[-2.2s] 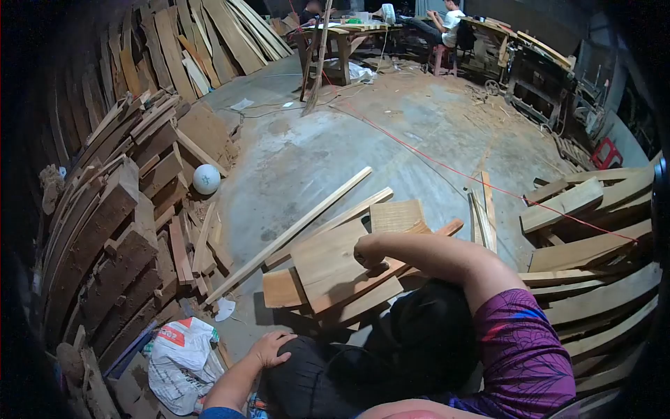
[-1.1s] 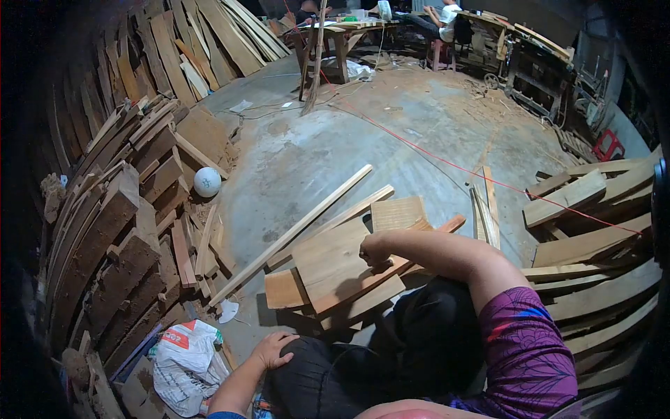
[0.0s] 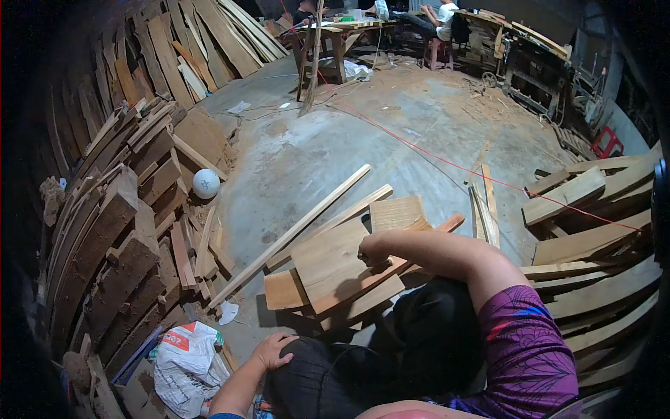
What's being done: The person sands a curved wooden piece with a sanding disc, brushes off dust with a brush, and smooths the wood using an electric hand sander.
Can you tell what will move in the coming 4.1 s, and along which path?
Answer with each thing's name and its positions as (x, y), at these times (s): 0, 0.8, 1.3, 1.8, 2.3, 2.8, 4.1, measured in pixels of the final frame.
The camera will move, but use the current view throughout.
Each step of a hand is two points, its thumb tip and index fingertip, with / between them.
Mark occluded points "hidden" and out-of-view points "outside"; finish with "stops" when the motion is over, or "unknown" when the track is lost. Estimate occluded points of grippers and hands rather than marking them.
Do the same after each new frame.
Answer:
paintbrush with wooden handle: hidden hidden (399, 231) (434, 244) (432, 239) (427, 243) (426, 244)
left hand: (294, 357)/(297, 338) (292, 358)/(297, 338) (293, 354)/(296, 335) (289, 356)/(296, 336) (292, 354)/(296, 336) (292, 355)/(296, 338) (286, 351)/(282, 331)
right hand: (371, 265)/(373, 263) (375, 275)/(375, 267) (398, 241)/(400, 235) (399, 261)/(398, 254) (403, 264)/(400, 256) (395, 271)/(395, 261) (395, 272)/(393, 261)

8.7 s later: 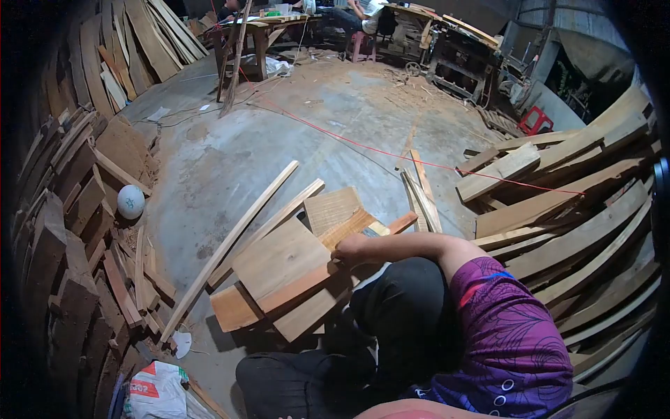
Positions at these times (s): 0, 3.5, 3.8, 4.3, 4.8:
reddish-brown wooden strip: (337, 264) (338, 265) (327, 256) (257, 230) (253, 215)
paintbrush with wooden handle: (372, 231) (373, 232) (366, 229) (383, 241) (423, 270)
right hand: (344, 268)/(339, 261) (344, 268)/(338, 261) (333, 254)/(332, 249) (239, 217)/(232, 210) (471, 315)/(474, 305)

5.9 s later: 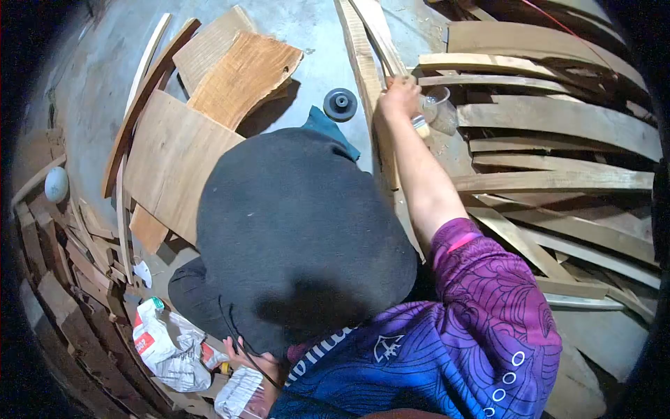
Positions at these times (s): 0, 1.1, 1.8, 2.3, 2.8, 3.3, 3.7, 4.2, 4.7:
pale long wooden strip: (381, 40) (168, 197) (209, 121) (209, 121) (209, 121) (209, 121) (209, 121) (195, 170) (179, 234)
paintbrush with wooden handle: (417, 122) (241, 77) hidden hidden hidden hidden hidden hidden hidden
left hand: (263, 351)/(235, 339) (256, 352)/(237, 335) (252, 346)/(234, 333) (247, 344)/(232, 333) (264, 349)/(233, 335) (259, 352)/(226, 335) (244, 325)/(225, 293) (165, 225)/(163, 221) (169, 193)/(166, 191)
right hand: (385, 93)/(396, 84) (217, 127)/(202, 117) (335, 107)/(341, 110) (341, 128)/(338, 101) (326, 185)/(316, 159) (351, 178)/(351, 146) (317, 90)/(321, 81) (223, 72)/(231, 58) (199, 139)/(200, 132)

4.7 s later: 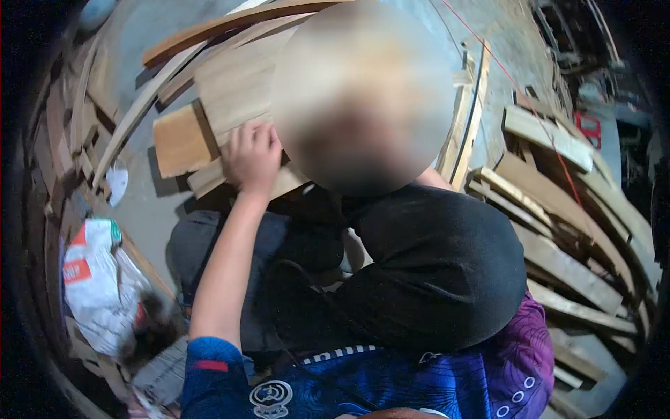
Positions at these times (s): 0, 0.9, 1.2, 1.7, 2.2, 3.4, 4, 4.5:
pale long wooden strip: (215, 175) (436, 75) (422, 81) (391, 93) (389, 95) (273, 146) (300, 132) (298, 131)
left hand: (271, 131)/(268, 126) (269, 169)/(251, 135) (271, 167)/(238, 133) (266, 162)/(240, 131) (273, 166)/(244, 131) (259, 177)/(249, 149) (205, 223)/(192, 196) (199, 215)/(186, 193)
right hand: (352, 115)/(357, 110) (299, 130)/(304, 118) (310, 114)/(302, 100) (272, 155)/(269, 137) (282, 134)/(277, 121) (360, 96)/(361, 86) (434, 74)/(438, 75) (455, 74)/(455, 75)

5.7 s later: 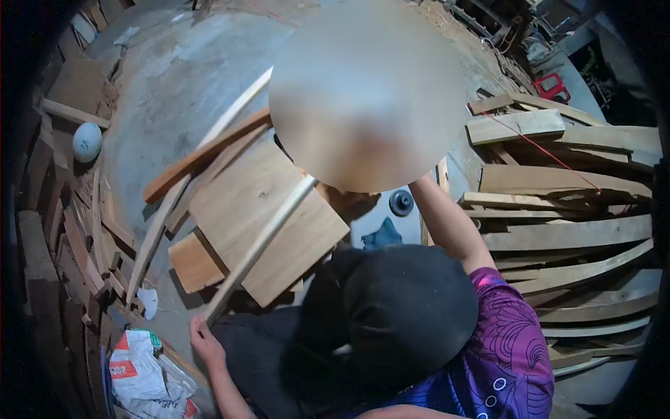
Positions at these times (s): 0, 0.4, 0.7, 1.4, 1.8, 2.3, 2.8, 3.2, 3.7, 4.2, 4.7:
pale long wooden strip: (298, 194) (273, 211) (267, 216) (255, 231) (267, 214) (267, 208) (267, 206) (276, 209) (279, 209) (280, 208) (286, 214)
left hand: (202, 319)/(201, 314) (190, 314)/(200, 314) (186, 311)/(198, 310) (193, 306)/(203, 310) (196, 306)/(207, 312) (184, 301)/(196, 313) (187, 299)/(196, 312) (188, 302)/(195, 310) (183, 299)/(190, 301) (206, 284)/(204, 280) (285, 255)/(265, 236)
right hand: (364, 131)/(364, 127) (326, 145)/(329, 136) (349, 113)/(358, 114) (287, 204)/(286, 193) (340, 119)/(341, 118) (349, 113)/(349, 110) (310, 182)/(307, 168) (319, 198)/(312, 186) (342, 141)/(339, 132) (350, 144)/(346, 139) (314, 176)/(311, 166)

